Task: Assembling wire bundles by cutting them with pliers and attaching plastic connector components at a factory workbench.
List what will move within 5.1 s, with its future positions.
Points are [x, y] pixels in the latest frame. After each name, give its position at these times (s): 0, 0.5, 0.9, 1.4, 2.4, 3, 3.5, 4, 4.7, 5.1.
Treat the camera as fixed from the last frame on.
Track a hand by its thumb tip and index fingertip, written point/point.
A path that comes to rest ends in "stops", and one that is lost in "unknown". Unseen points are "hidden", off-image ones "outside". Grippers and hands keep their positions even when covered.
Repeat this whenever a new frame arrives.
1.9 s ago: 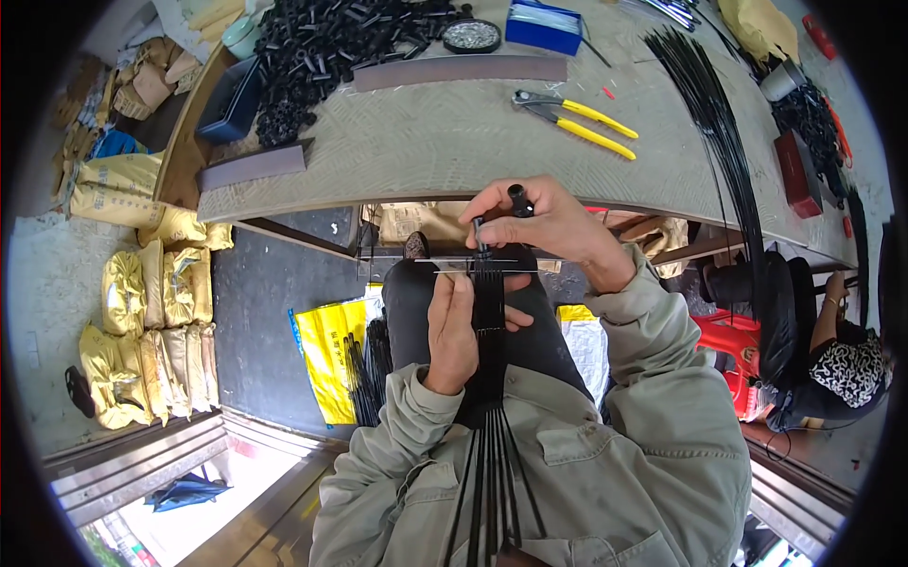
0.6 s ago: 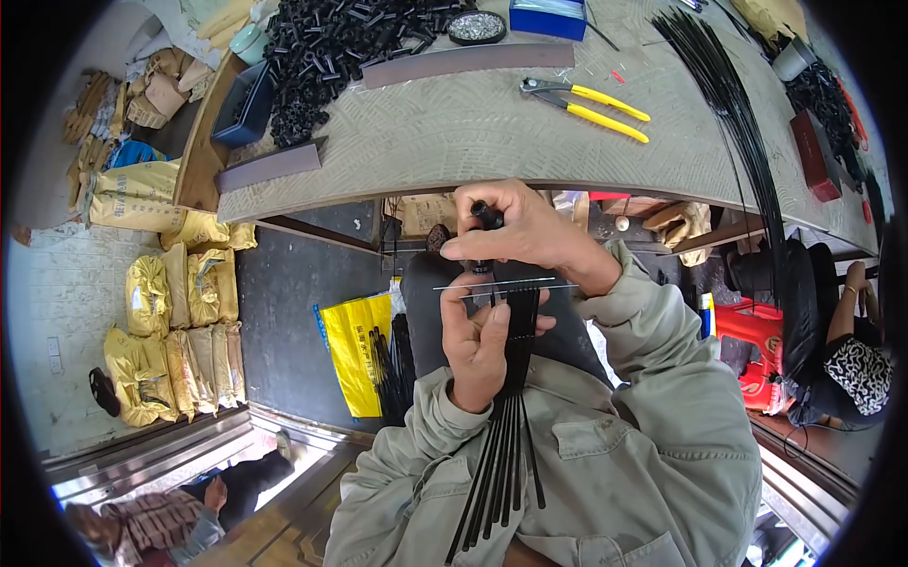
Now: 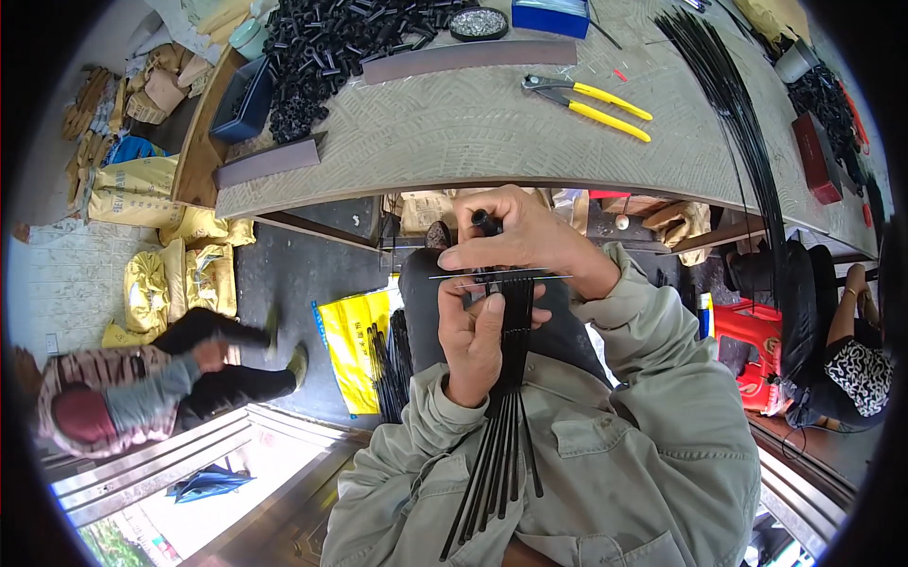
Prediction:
bundle of black wired ribs: [509, 371] [504, 367] [503, 372] [500, 369] [505, 379] [499, 386] [503, 388] [500, 386] [490, 375] [486, 380]
long black plastic sleeve: [487, 224] [559, 238] [557, 236] [560, 259] [520, 300] [513, 313] [514, 313] [511, 318] [496, 236] [479, 234]
short black plastic connector: [482, 275] [466, 265] [466, 266] [456, 268] [446, 280] [428, 292] [432, 292] [434, 293] [505, 267] hidden
left hand: [494, 295]/[484, 279] [477, 294]/[464, 269] [475, 301]/[462, 275] [470, 296]/[452, 273] [452, 310]/[433, 289] [435, 321]/[429, 303] [423, 315]/[433, 291] [417, 312]/[434, 291] [492, 292]/[494, 262] [489, 294]/[492, 269]
right hand: [449, 266]/[485, 250] [554, 208]/[519, 213] [565, 204]/[520, 211] [531, 258]/[519, 241] [475, 316]/[472, 299] [468, 325]/[468, 314] [471, 328]/[474, 310] [466, 329]/[469, 313] [503, 165]/[501, 188] [479, 257]/[456, 208]

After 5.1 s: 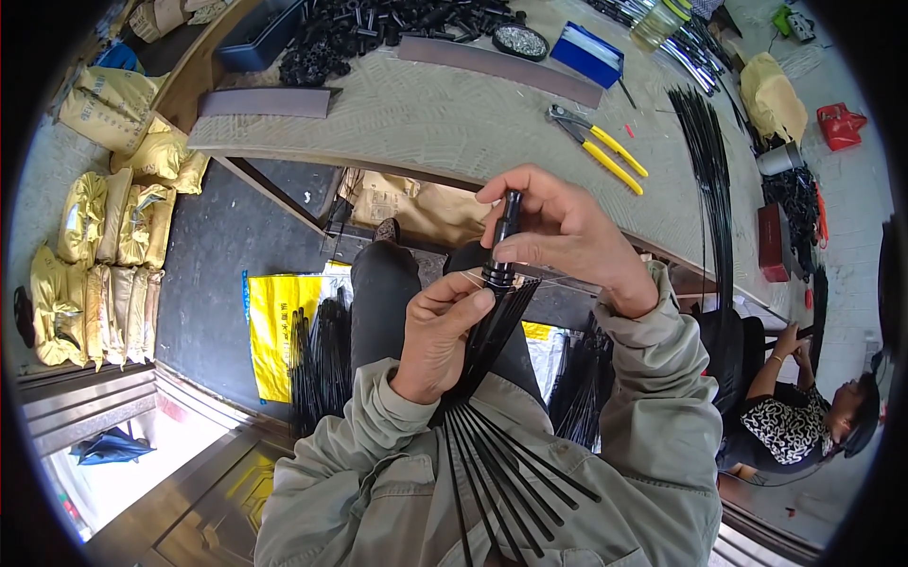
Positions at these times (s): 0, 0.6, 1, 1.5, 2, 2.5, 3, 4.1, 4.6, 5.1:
bundle of black wired ribs: [464, 383] [466, 381] [464, 379] [464, 379] [470, 381] [470, 395] [472, 397] [386, 300] [336, 327] [347, 334]
long black plastic sleeve: [505, 234] [494, 233] [483, 230] [476, 234] [428, 239] [401, 248] [394, 249] [412, 262] [326, 286] [326, 288]
left hand: [483, 297]/[488, 273] [474, 290]/[479, 261] [471, 284]/[468, 250] [466, 290]/[464, 260] [431, 297]/[436, 268] [399, 296]/[408, 267] [396, 303]/[413, 267] [452, 333]/[425, 276] [341, 324]/[332, 292] [365, 336]/[347, 293]
right hand: [501, 256]/[485, 202] [507, 253]/[474, 181] [492, 246]/[471, 176] [481, 263]/[458, 180] [453, 295]/[490, 240] [435, 308]/[447, 307] [434, 313]/[429, 307] [425, 318]/[448, 306] [382, 320]/[389, 310] [366, 318]/[374, 314]

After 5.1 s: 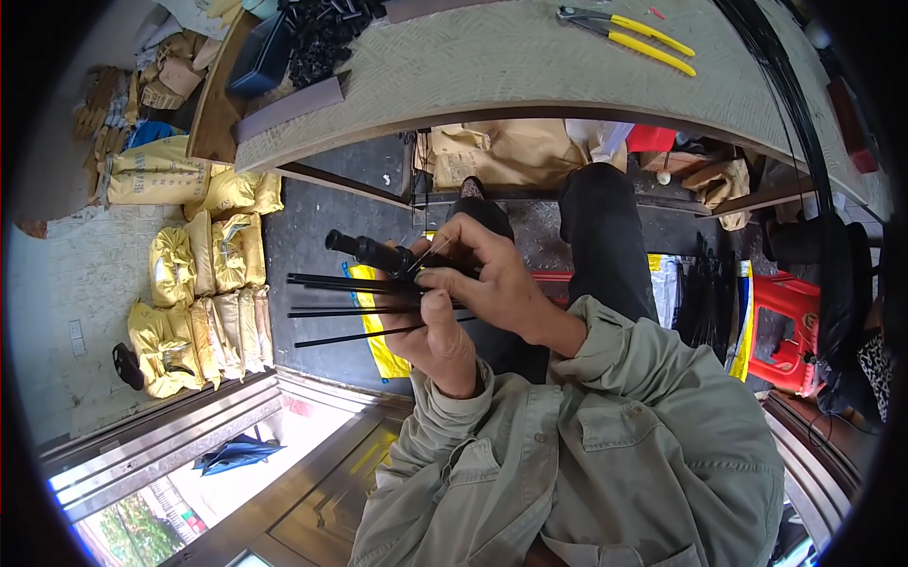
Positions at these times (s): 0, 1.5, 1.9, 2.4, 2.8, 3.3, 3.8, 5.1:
bundle of black wired ribs: [404, 293] [397, 305] [398, 308] [394, 311] [386, 313] [401, 333] [441, 314] [465, 289]
long black plastic sleeve: [369, 252] [368, 280] [370, 280] [375, 287] [367, 292] [378, 316] [442, 302] [484, 276]
yellow-handled pliers: [623, 34] [623, 34] [623, 34] [623, 34] [623, 34] [623, 34] [623, 34] [578, 210]
left hand: [415, 290]/[396, 253] [390, 309]/[407, 267] [383, 307]/[403, 269] [385, 314]/[409, 269] [385, 313]/[410, 270] [399, 342]/[426, 289] [500, 287]/[475, 262] [512, 281]/[496, 271]
right hand: [424, 274]/[434, 268] [444, 309]/[443, 291] [439, 301]/[441, 284] [442, 305]/[444, 287] [439, 310]/[449, 291] [442, 317]/[449, 280] [508, 288]/[487, 253] [609, 195]/[579, 170]

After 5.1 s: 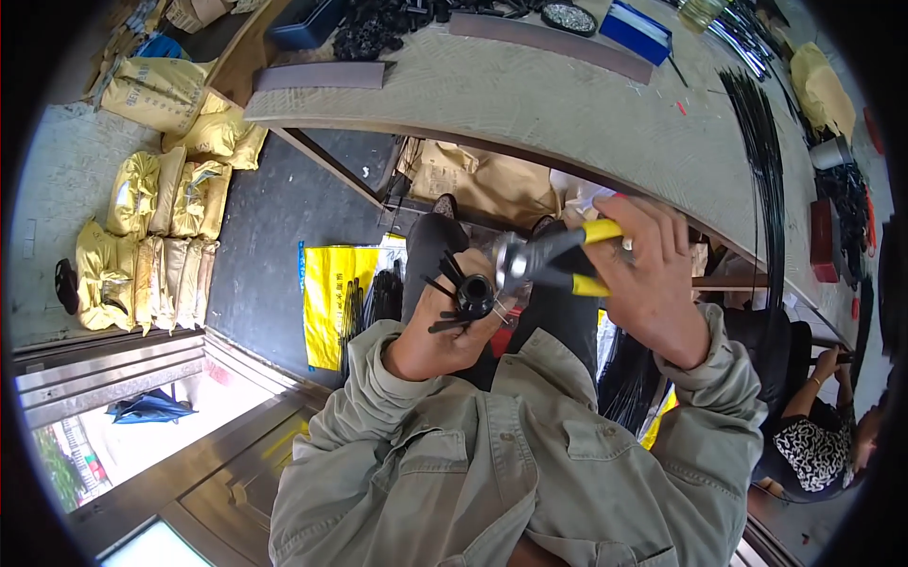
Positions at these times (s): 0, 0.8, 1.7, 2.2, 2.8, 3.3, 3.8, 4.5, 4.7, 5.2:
bundle of black wired ribs: [457, 301] [458, 294] [442, 365] [472, 363] [454, 347] [381, 327] [372, 317] [377, 307] [372, 365] [387, 337]
long black plastic sleeve: [477, 293] [476, 294] [461, 351] [490, 352] [474, 334] [383, 316] [376, 300] [383, 295] [393, 364] [405, 325]
yellow-handled pliers: [570, 259] [577, 288] [572, 348] [580, 358] [558, 324] [527, 281] [507, 297] [509, 302] [535, 354] [542, 349]
left hand: [498, 304]/[491, 291] [494, 299]/[488, 283] [501, 393]/[524, 328] [509, 406]/[537, 327] [517, 373]/[512, 303] [457, 321]/[422, 233] [442, 300]/[401, 218] [453, 313]/[434, 232] [454, 377]/[474, 298] [450, 364]/[468, 263]
right hand: [601, 255]/[585, 227] [587, 263]/[583, 252] [590, 376]/[575, 326] [600, 361]/[589, 320] [574, 332]/[568, 305] [548, 253]/[533, 231] [508, 294]/[509, 271] [529, 319]/[529, 299] [556, 376]/[542, 328] [556, 376]/[539, 350]

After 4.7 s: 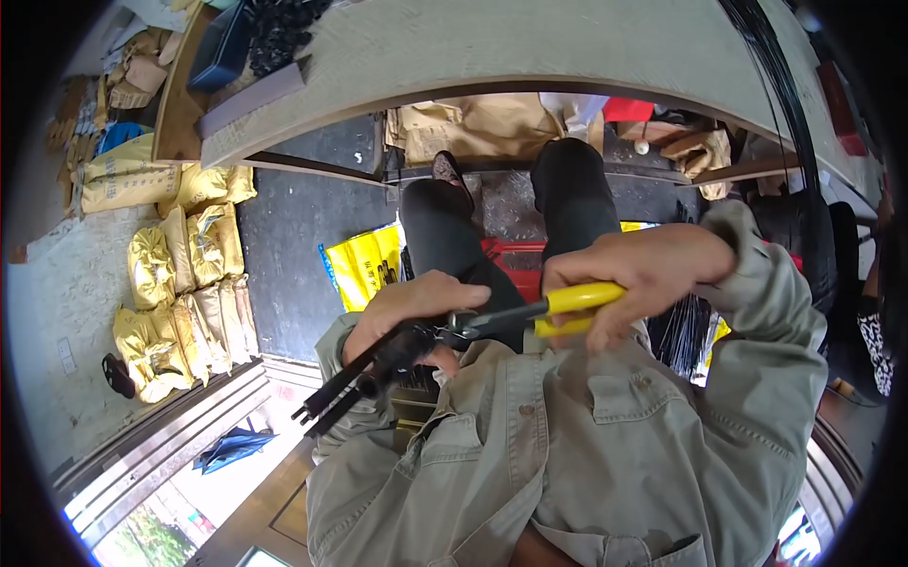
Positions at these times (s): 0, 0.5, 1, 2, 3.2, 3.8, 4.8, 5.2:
bundle of black wired ribs: [372, 369] [370, 341] [346, 279] [382, 340] [358, 288] [337, 286] [337, 268] [428, 239]
long black plastic sleeve: [393, 361] [386, 323] [329, 263] [411, 320] [379, 266] [352, 264] [335, 244] [432, 230]
yellow-handled pliers: [539, 315] [547, 306] [594, 334] [539, 306] [503, 249] [492, 235] [483, 242] outside
left hand: [463, 357]/[459, 268] [440, 353]/[441, 233] [381, 303]/[402, 208] [477, 357]/[476, 260] [380, 296]/[427, 229] [342, 300]/[419, 241] [334, 275]/[404, 221] [421, 233]/[465, 194]
right hand: [576, 331]/[541, 283] [571, 335]/[549, 306] [603, 389]/[590, 380] [602, 345]/[573, 329] [537, 263]/[512, 234] [528, 273]/[533, 242] [513, 264]/[503, 234] outside

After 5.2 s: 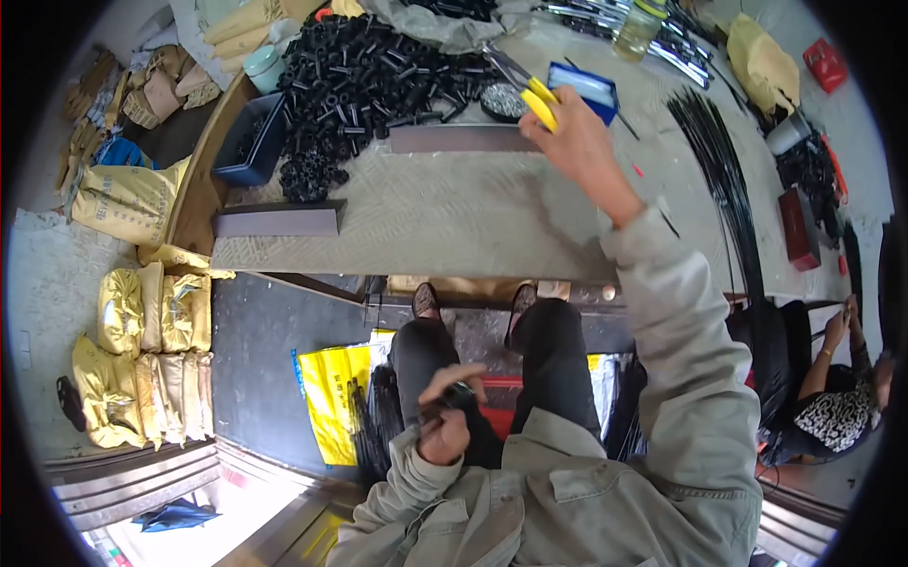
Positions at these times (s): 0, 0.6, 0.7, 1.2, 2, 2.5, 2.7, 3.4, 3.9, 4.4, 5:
bundle of black wired ribs: [447, 407] [490, 403] [481, 405] [412, 455] [432, 489] [427, 485] [426, 482] [425, 473] [399, 438] [396, 447] [395, 452]
long black plastic sleeve: [451, 400] [511, 385] [493, 390] [440, 435] [457, 468] [451, 464] [450, 459] [447, 454] [423, 426] [416, 430] [415, 438]
yellow-handled pliers: [528, 89] [523, 55] [528, 50] [525, 381] [547, 428] [537, 419] [533, 417] [524, 409] [526, 408] [518, 405] [536, 432]
left hand: [449, 408]/[475, 365] [504, 408]/[495, 364] [496, 407]/[486, 364] [425, 464]/[460, 406] [452, 510]/[467, 436] [449, 502]/[465, 433] [448, 498]/[464, 429] [448, 482]/[456, 420] [415, 447]/[440, 409] [413, 463]/[447, 412] [408, 467]/[457, 410]
right hand: [533, 127]/[544, 121] [528, 78]/[540, 67] [532, 80]/[542, 75] [462, 436]/[472, 426] [480, 467]/[481, 454] [478, 466]/[480, 451] [475, 464]/[478, 448] [463, 452]/[471, 441] [552, 407]/[532, 397] [547, 396]/[527, 373] [555, 441]/[537, 431]

